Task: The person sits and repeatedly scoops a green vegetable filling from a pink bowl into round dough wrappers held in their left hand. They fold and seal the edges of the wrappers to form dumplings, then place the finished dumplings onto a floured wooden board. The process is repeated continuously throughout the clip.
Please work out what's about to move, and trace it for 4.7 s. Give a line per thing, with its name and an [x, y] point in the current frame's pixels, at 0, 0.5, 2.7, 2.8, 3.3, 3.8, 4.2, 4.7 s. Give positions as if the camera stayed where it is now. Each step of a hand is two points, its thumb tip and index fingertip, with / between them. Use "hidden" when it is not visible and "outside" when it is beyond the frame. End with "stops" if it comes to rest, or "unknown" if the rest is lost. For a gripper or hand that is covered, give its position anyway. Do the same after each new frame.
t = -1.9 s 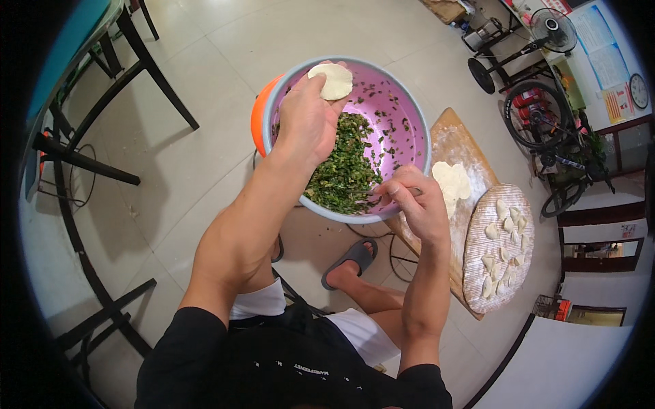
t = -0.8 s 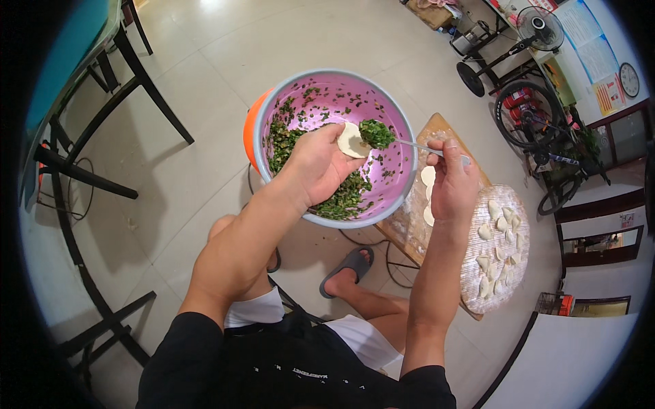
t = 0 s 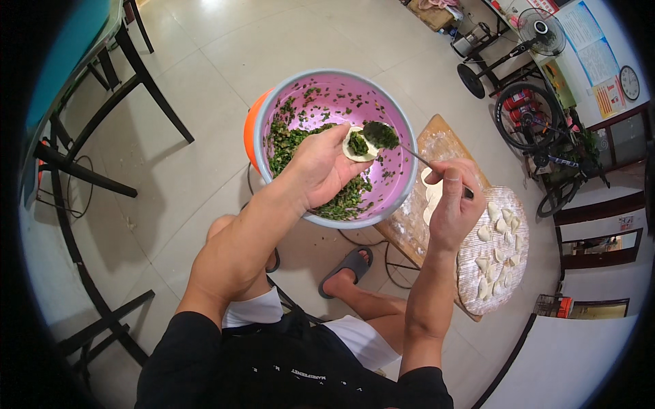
metal spoon: [414, 155] [418, 160] [402, 163] [404, 163] [415, 166] [406, 163] [416, 164] [407, 169]
round dough dumpling wrapper: [359, 145] [360, 147] [363, 158] [364, 157] [364, 159] [365, 161] [369, 167] [360, 161]
left hand: [347, 123]/[372, 128] [344, 119]/[376, 130] [343, 115]/[382, 137] [342, 114]/[382, 138] [345, 114]/[385, 144] [344, 117]/[383, 146] [351, 117]/[386, 146] [342, 118]/[378, 143]
right hand: [447, 166]/[433, 164] [465, 155]/[447, 159] [414, 171]/[423, 171] [423, 169]/[427, 170] [456, 173]/[448, 168] [437, 167]/[434, 166] [455, 164]/[447, 162] [432, 166]/[429, 167]

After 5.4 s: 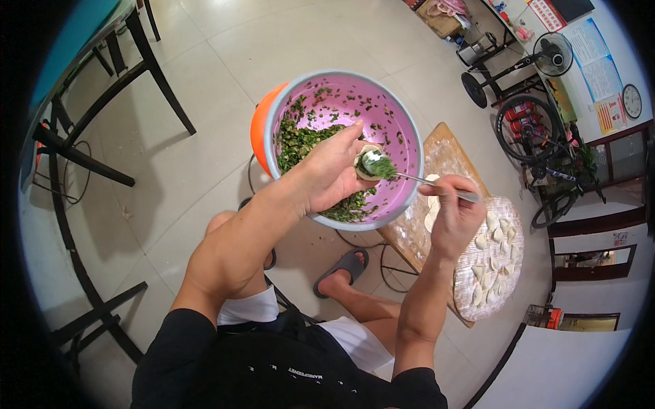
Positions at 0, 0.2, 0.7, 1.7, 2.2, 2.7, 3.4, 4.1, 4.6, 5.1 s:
metal spoon: [414, 178] [423, 178] [418, 176] [362, 212] [379, 231] stops
round dough dumpling wrapper: [369, 164] [368, 162] [372, 167] [362, 149] [373, 177] [382, 183] [383, 201] [398, 192] [403, 184] [409, 192]
left hand: [357, 123]/[389, 149] [355, 121]/[388, 143] [359, 123]/[390, 152] [359, 129]/[375, 132] [381, 155]/[393, 166] [387, 166]/[402, 179] [389, 223]/[401, 216] [397, 184]/[406, 177] [395, 169]/[411, 165] [404, 187]/[421, 178]
right hand: [441, 182]/[440, 181] [448, 180]/[447, 179] [435, 194]/[439, 188] [364, 237]/[370, 217] [376, 212]/[397, 174] [393, 204]/[394, 197] [388, 201]/[392, 187] [407, 188]/[409, 181] [418, 199]/[425, 164] [405, 206]/[428, 189]

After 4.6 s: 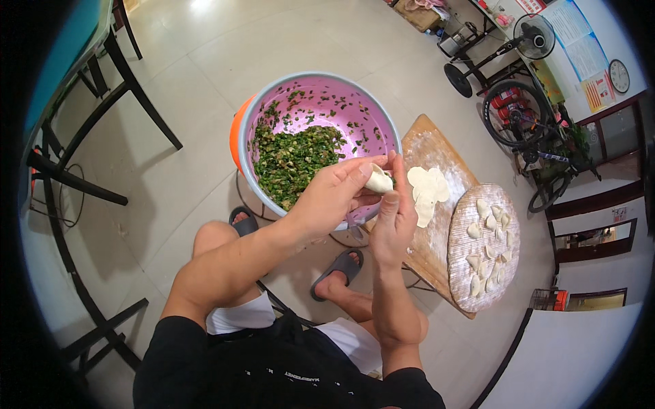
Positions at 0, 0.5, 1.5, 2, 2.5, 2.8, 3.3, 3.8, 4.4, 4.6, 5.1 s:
round dough dumpling wrapper: [378, 179] [385, 186] [387, 192] [384, 194] [378, 197] [378, 193] [383, 197] [394, 203] [431, 232] [442, 228] [455, 235]
left hand: [368, 164]/[386, 159] [378, 182]/[396, 171] [377, 180]/[399, 178] [380, 186]/[397, 170] [374, 188]/[390, 183] [368, 171]/[387, 171] [383, 184]/[398, 177] [386, 210]/[396, 179] [413, 227]/[422, 210] [429, 225]/[438, 201] [440, 232]/[451, 211]
right hand: [392, 192]/[400, 157] [381, 201]/[403, 182] [381, 200]/[396, 180] [389, 194]/[393, 183] [381, 192]/[385, 182] [396, 195]/[395, 177] [394, 195]/[394, 179] [395, 201]/[398, 184] [432, 224]/[434, 207] [446, 228]/[433, 205] [444, 233]/[438, 214]

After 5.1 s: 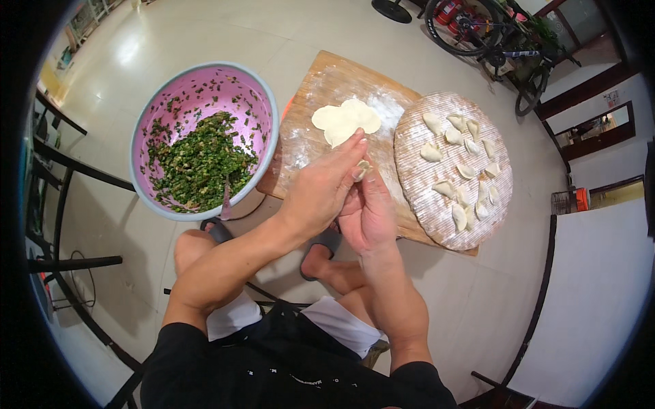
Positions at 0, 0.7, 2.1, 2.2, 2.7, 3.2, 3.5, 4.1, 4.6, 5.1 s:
round dough dumpling wrapper: [361, 170] [413, 114] [390, 106] stops
round dough dumpling wrapper: hidden [343, 157] [338, 158] [340, 158] [314, 140] [258, 158] [218, 152] [180, 137] [142, 135] [136, 138]
left hand: [355, 172]/[363, 140] [336, 181]/[334, 139] [319, 188]/[314, 155] [318, 188]/[315, 155] [299, 145]/[336, 148] [274, 142]/[324, 138] [250, 136]/[290, 128] [206, 117]/[244, 108] [174, 122]/[188, 101] [170, 116]/[185, 110]
right hand: [369, 170]/[357, 151] [413, 113]/[412, 108] [353, 161]/[369, 160] [354, 161]/[367, 158] [351, 163]/[358, 146] [310, 220]/[329, 171] [272, 197]/[311, 110] [256, 104]/[247, 108] [215, 227]/[216, 167] [236, 193]/[232, 176]

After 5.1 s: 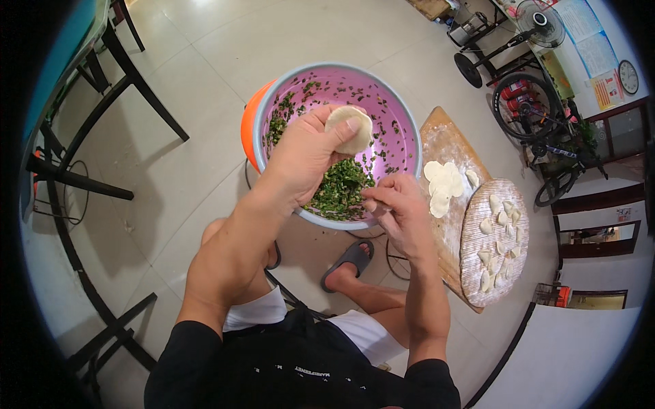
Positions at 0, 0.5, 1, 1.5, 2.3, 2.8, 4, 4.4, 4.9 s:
metal spoon: [365, 208] [356, 209] [356, 209] [356, 209] [385, 178] [378, 191] [345, 162] [334, 173] [355, 150]
round dough dumpling wrapper: [349, 130] [342, 155] [348, 178] [361, 158] [334, 141] [326, 146] [279, 105] [275, 102] [271, 102]
left hand: [348, 113]/[362, 117] [336, 112]/[352, 139] [332, 112]/[396, 128] [369, 134]/[394, 132] [323, 128]/[346, 117] [311, 134]/[333, 114] [265, 96]/[281, 74] [260, 95]/[278, 73] [261, 93]/[274, 75]
right hand: [365, 212]/[368, 196] [363, 265]/[365, 220] [365, 177]/[372, 142] [374, 149]/[378, 141] [390, 183]/[394, 178] [389, 188]/[385, 189] [359, 164]/[356, 164] [343, 174]/[343, 173] [373, 127]/[361, 143]

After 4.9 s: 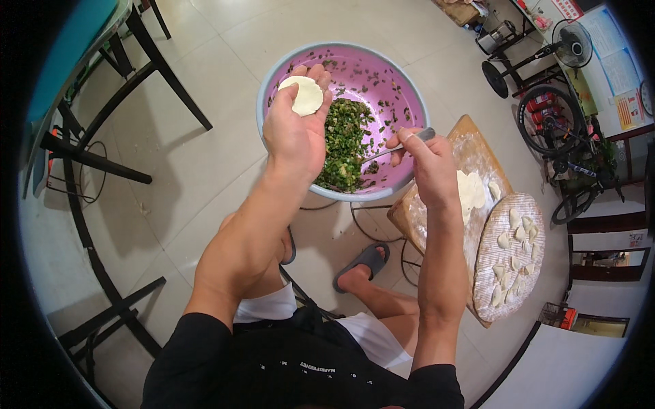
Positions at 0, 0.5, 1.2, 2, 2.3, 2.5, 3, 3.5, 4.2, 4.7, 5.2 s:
metal spoon: [384, 152] [412, 144] [424, 139] [403, 138] [380, 147] [371, 158] [384, 149] [390, 143] [386, 157] [390, 157] [390, 150]
round dough dumpling wrapper: [301, 96] [315, 101] [328, 110] [306, 96] [305, 96] [306, 98] [307, 98] [307, 97] [319, 101] stops
left hand: [291, 87]/[305, 69] [300, 88]/[319, 80] [314, 96]/[332, 90] [284, 82]/[310, 75] [282, 82]/[308, 73] [285, 83]/[309, 76] [285, 83]/[308, 76] [286, 84]/[309, 76] [297, 86]/[320, 80] stops
right hand: [404, 131]/[390, 145] [438, 133]/[424, 135] [457, 136]/[441, 135] [423, 145]/[417, 143] [392, 156]/[390, 151] [387, 147]/[385, 150] [406, 135]/[399, 147] [404, 135]/[404, 136] [400, 146]/[394, 153] [410, 138]/[400, 146] [416, 124]/[403, 138]

